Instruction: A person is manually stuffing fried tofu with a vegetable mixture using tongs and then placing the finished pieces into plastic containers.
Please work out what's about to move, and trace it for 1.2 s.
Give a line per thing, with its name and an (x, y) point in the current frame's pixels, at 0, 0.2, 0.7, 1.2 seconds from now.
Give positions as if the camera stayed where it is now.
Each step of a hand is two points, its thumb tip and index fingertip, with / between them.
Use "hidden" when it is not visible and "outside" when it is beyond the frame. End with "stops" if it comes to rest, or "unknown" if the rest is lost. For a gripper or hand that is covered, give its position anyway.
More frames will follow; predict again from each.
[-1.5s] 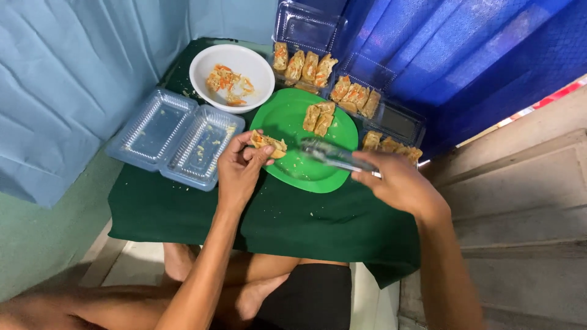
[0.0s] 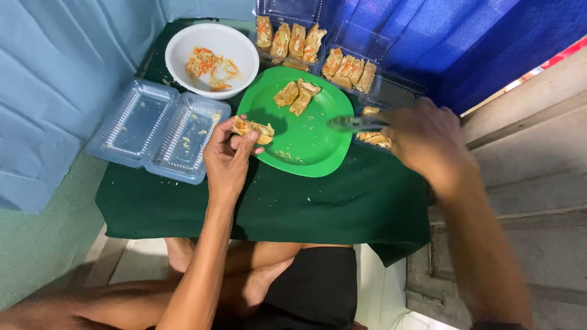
metal tongs: (365, 124) (367, 111) (332, 141) (314, 141)
right hand: (386, 134)/(392, 132) (385, 120)/(391, 120) (357, 154)/(350, 137) (336, 150)/(323, 136)

